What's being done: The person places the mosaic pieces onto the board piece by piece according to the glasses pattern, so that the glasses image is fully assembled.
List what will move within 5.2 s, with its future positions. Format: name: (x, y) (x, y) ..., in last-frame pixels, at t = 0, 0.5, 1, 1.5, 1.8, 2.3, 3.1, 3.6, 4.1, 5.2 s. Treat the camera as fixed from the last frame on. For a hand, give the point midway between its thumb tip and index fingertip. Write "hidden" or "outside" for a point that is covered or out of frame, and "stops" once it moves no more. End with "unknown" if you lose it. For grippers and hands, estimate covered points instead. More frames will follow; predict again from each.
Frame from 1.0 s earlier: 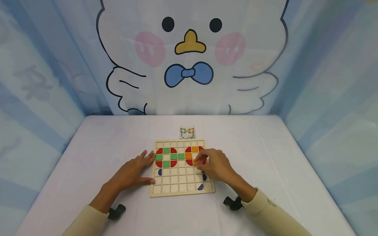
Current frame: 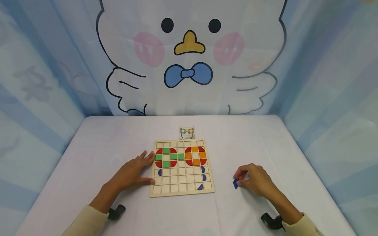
blue semicircle mosaic piece: (236, 181) (237, 183) (224, 174) (199, 174) (188, 173) (172, 176) (158, 182) hidden hidden (160, 180)
right hand: (236, 181) (238, 182) (223, 174) (201, 174) (190, 174) (173, 177) (159, 182) (159, 184) (159, 179) (190, 174)

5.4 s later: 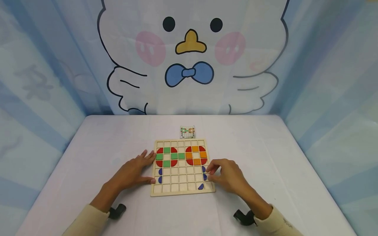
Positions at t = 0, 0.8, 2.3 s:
right hand: (208, 175) (234, 186) unknown

